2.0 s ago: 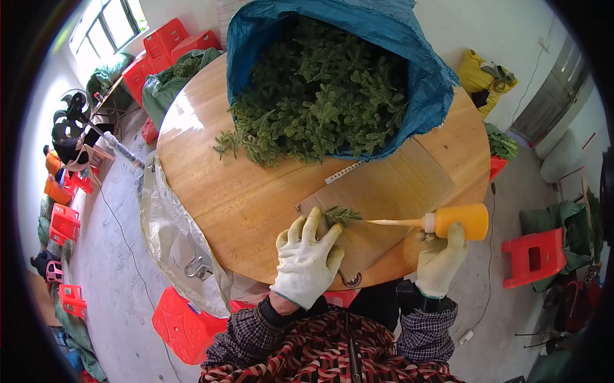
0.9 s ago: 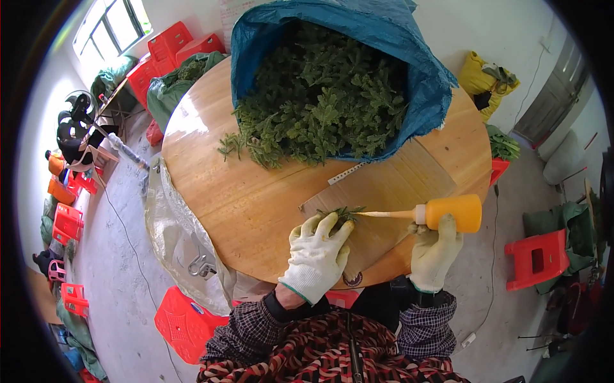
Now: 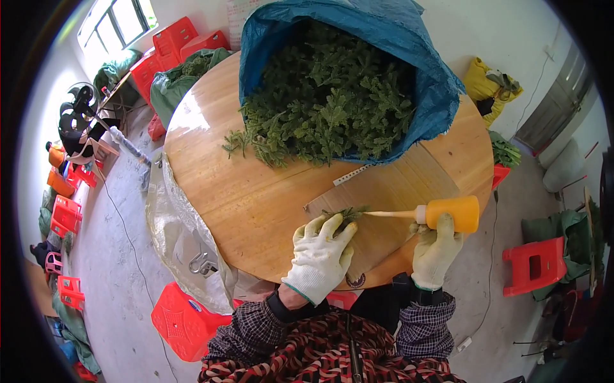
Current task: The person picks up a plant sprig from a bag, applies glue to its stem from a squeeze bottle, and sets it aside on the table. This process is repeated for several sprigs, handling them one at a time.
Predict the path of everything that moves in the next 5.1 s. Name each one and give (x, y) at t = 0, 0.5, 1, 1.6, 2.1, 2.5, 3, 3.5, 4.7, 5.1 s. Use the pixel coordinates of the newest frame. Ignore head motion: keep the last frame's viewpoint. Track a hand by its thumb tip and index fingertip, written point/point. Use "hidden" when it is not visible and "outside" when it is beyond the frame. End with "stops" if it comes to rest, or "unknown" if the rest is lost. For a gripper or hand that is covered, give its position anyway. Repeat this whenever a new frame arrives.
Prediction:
orange squeeze glue bottle: (448, 214) (455, 220) (452, 222) (448, 220) (448, 221) (452, 224) (452, 226) (449, 219) (426, 224) (445, 230)
green fir sprig: (347, 214) (351, 217) (312, 228) hidden hidden hidden hidden hidden hidden hidden
green fir sprig: hidden hidden hidden hidden hidden (342, 161) (344, 224) (365, 237) stops
left hand: (346, 250)/(352, 227) (339, 236)/(339, 204) (306, 239)/(302, 221) (187, 243)/(175, 231) (334, 135)/(317, 130) (343, 184)/(328, 180) (323, 244)/(313, 239) (333, 240)/(327, 237) (361, 272)/(356, 243) unknown
right hand: (445, 214)/(441, 207) (460, 217)/(451, 210) (456, 218)/(446, 212) (454, 218)/(445, 211) (452, 219)/(441, 212) (457, 224)/(446, 215) (462, 227)/(446, 216) (465, 220)/(442, 210) (431, 224)/(416, 214) (450, 234)/(439, 221)

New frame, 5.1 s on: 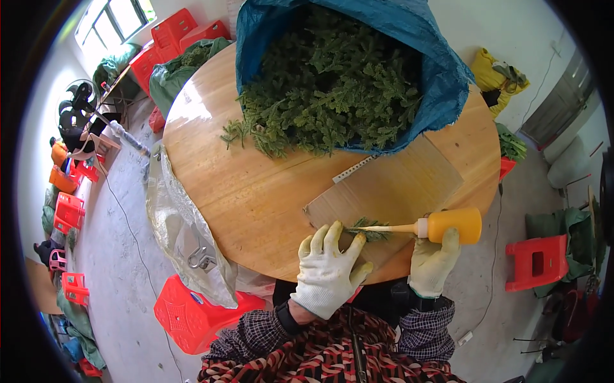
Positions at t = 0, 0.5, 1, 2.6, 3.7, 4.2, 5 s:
orange squeeze glue bottle: (451, 226) (444, 223) (451, 222) (465, 224) (462, 222) (467, 226) (453, 216)
right hand: (456, 231)/(445, 216) (447, 227)/(440, 214) (454, 228)/(447, 213) (469, 226)/(459, 216) (466, 223)/(455, 214) (473, 227)/(462, 218) (455, 220)/(448, 208)

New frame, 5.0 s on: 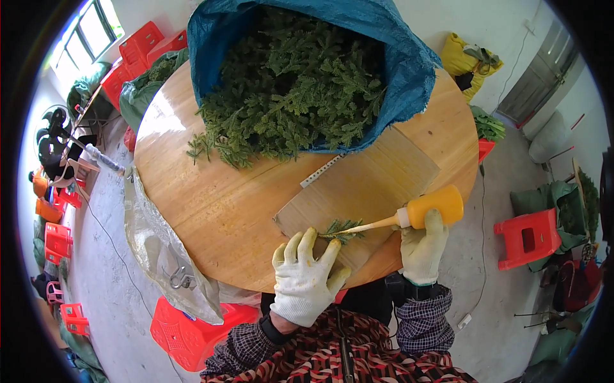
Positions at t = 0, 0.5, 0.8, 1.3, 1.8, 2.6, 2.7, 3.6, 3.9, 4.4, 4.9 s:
orange squeeze glue bottle: (431, 208) (443, 210) (450, 214) (446, 208) (444, 207) (440, 208) (441, 209) (445, 211) (446, 210) (428, 216) (423, 213)
green fir sprig: (342, 231) (342, 230) (344, 229) (334, 230) (153, 254) hidden hidden hidden hidden hidden hidden
left hand: (342, 272)/(335, 245) (341, 273)/(335, 244) (342, 272)/(336, 243) (318, 257)/(324, 248) (164, 274)/(164, 267) (279, 111)/(274, 95) (285, 113)/(279, 96) (330, 251)/(328, 223) (335, 261)/(332, 227) (337, 260)/(332, 227) unknown
right hand: (433, 211)/(425, 200) (449, 212)/(436, 202) (458, 215)/(447, 204) (452, 208)/(440, 197) (452, 206)/(441, 194) (446, 208)/(435, 198) (447, 208)/(433, 200) (453, 210)/(438, 202) (453, 209)/(439, 200) (424, 219)/(420, 205) (418, 217)/(417, 203)

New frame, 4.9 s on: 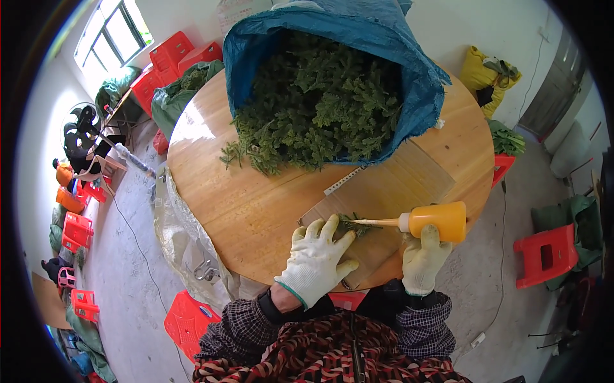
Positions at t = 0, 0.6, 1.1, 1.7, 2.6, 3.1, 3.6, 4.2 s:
orange squeeze glue bottle: (435, 222) (446, 227) (449, 232) (448, 231) (451, 233) (458, 237) (464, 239) (461, 220)
right hand: (429, 225)/(430, 213) (445, 226)/(439, 217) (449, 232)/(442, 223) (448, 231)/(441, 223) (451, 234)/(445, 223) (459, 237)/(457, 223) (466, 238)/(460, 232) (468, 218)/(456, 211)

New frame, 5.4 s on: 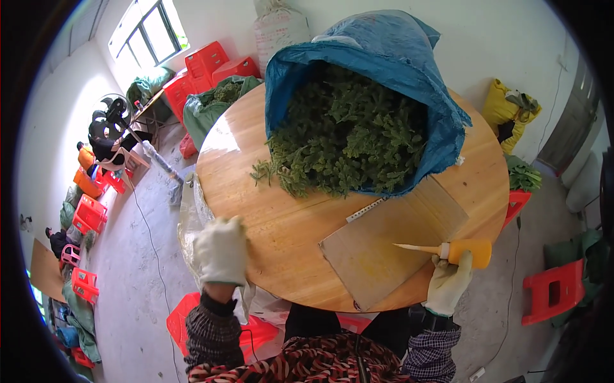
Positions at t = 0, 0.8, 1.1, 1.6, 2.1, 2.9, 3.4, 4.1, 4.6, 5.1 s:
orange squeeze glue bottle: (466, 253) (466, 252) (465, 253) (466, 253) (468, 256) (469, 256) (468, 256) (468, 257) (467, 257) (463, 267)
green fir sprig: hidden (333, 187) (355, 247) (367, 265) (366, 249) (371, 248) (377, 256) (369, 265) stops
left hand: (240, 229)/(238, 225) (319, 189)/(318, 185) (338, 265)/(339, 257) (342, 279)/(345, 270) (352, 272)/(352, 257) (354, 276)/(361, 254) (361, 277)/(363, 257) (343, 272)/(354, 264) (351, 287)/(355, 272) (354, 289)/(360, 269)
right hand: (468, 251)/(462, 245) (469, 251)/(461, 246) (469, 251)/(461, 245) (470, 252)/(460, 246) (472, 254)/(463, 246) (476, 255)/(464, 247) (473, 255)/(463, 246) (473, 257)/(463, 248) (475, 257)/(462, 248) (472, 268)/(461, 256)

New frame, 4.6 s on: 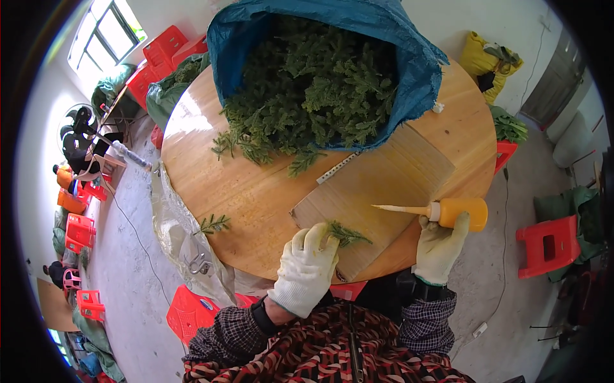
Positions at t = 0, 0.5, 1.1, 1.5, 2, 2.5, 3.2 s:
orange squeeze glue bottle: (460, 214) (456, 224) (456, 233) (452, 236) stops
right hand: (468, 213)/(453, 203) (466, 225)/(453, 212) (466, 235)/(449, 222) (460, 239)/(447, 223) (451, 243)/(441, 226) (451, 240)/(440, 227) (454, 238)/(441, 228)

